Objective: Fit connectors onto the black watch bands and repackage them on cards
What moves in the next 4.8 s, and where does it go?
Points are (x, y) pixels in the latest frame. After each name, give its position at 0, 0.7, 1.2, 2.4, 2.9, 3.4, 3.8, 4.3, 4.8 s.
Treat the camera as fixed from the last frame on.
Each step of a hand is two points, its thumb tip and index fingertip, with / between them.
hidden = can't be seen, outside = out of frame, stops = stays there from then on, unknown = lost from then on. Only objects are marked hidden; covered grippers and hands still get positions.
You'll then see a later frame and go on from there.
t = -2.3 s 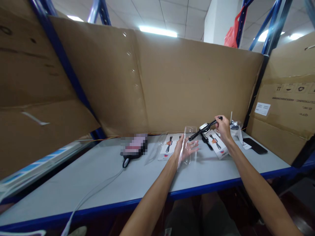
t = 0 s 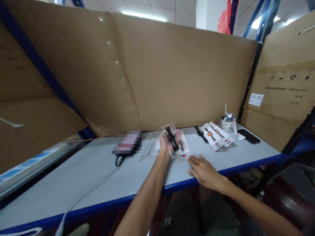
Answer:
white printed watch card: (182, 146) (196, 157) (219, 168) (202, 181) (198, 172) (186, 151) (180, 140) stops
right hand: (188, 171)/(186, 162) (208, 183)/(198, 166) (238, 192)/(222, 175) (224, 217)/(206, 204) (222, 201)/(200, 189) (195, 165)/(186, 158) (185, 150)/(179, 144) (189, 154)/(180, 143) (205, 137)/(203, 139)

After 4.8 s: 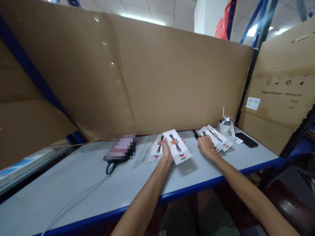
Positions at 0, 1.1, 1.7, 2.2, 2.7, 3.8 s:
white printed watch card: (176, 145) (190, 138) (203, 140) (204, 140) (202, 138) (205, 140)
black smartwatch: (197, 136) (197, 136) (197, 136) (197, 136) (197, 136) (186, 144)
clear plastic blister tray: (143, 150) (143, 150) (143, 150) (143, 150) (143, 150) (150, 150)
left hand: (166, 138)/(176, 135) (175, 133)/(186, 135) (179, 133)/(185, 139) (179, 133)/(185, 140) unknown
right hand: (203, 142)/(201, 143) (193, 141)/(192, 143) (206, 141)/(207, 143) (210, 141)/(212, 140) (203, 140)/(203, 142) (189, 147)/(192, 145)

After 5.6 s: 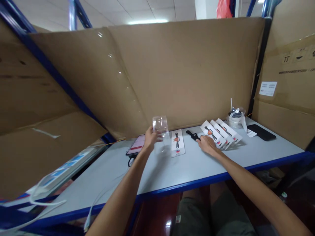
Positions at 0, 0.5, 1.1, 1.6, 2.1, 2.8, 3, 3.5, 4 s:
black smartwatch: (194, 136) (185, 130) (177, 132) (177, 128) (191, 136) (166, 135) (164, 134) (168, 135) hidden
clear plastic blister tray: (161, 133) (179, 134) (173, 138) (175, 137) (180, 143) (162, 138) (160, 137) (166, 138) hidden
white printed watch card: (177, 142) (177, 142) (177, 142) (177, 142) (177, 142) (177, 142) (174, 142) (195, 165) (202, 167)
left hand: (159, 132)/(159, 129) (179, 128)/(180, 125) (173, 129)/(179, 131) (170, 130)/(177, 127) (182, 129)/(191, 129) (159, 131)/(170, 128) (156, 133)/(167, 128) (159, 134)/(172, 129) unknown
right hand: (198, 140)/(200, 141) (190, 134)/(191, 138) (181, 137)/(182, 138) (190, 133)/(188, 132) (205, 124)/(202, 126) (188, 136)/(188, 136) (175, 160)/(177, 151) (220, 187)/(200, 174) (230, 191)/(205, 174)

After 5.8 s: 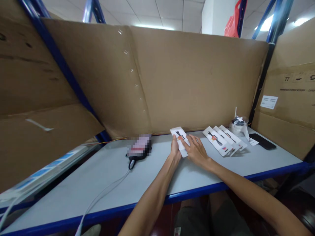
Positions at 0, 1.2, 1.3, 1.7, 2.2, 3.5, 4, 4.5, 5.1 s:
white printed watch card: (216, 140) (216, 140) (216, 140) (216, 140) (211, 141) (171, 145) stops
white printed watch card: (181, 140) (183, 141) (183, 141) (183, 141) (182, 141) (161, 146) stops
carded watch package: (225, 139) (225, 139) (225, 139) (225, 139) (218, 138) (185, 139) (180, 142) (175, 145) (174, 146)
white printed watch card: (233, 138) (233, 138) (233, 138) (232, 135) (223, 135) (198, 137) hidden hidden (199, 140)
left hand: (177, 134)/(183, 135) (183, 140)/(180, 140) (183, 141)/(180, 140) (183, 140)/(180, 140) (183, 141)/(183, 140) (198, 140)/(201, 139) unknown
right hand: (188, 150)/(180, 139) (198, 145)/(194, 142) (198, 144)/(195, 142) (221, 134)/(220, 132) (218, 142)/(217, 141) (197, 142)/(193, 141) unknown

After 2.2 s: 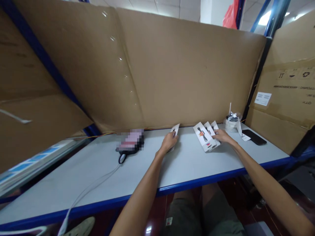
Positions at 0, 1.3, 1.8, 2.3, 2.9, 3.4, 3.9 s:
white printed watch card: (204, 136) (160, 139) stops
white printed watch card: (174, 136) (151, 140) stops
carded watch package: (211, 133) (177, 134) (172, 136) (166, 139) (166, 140) stops
white printed watch card: (217, 130) (191, 132) hidden hidden (190, 136) (178, 135) (175, 135)
left hand: (177, 136)/(177, 135) (191, 136)/(194, 134) unknown
right hand: (212, 137)/(211, 136) (190, 137)/(187, 136) unknown

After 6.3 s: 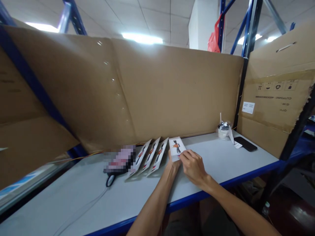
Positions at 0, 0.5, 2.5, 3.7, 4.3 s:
white printed watch card: (177, 147) (181, 147) hidden (210, 146) (210, 146)
black smartwatch: hidden hidden (177, 152) (181, 151) (187, 150)
clear plastic blister tray: hidden hidden (179, 155) (180, 150) (186, 152)

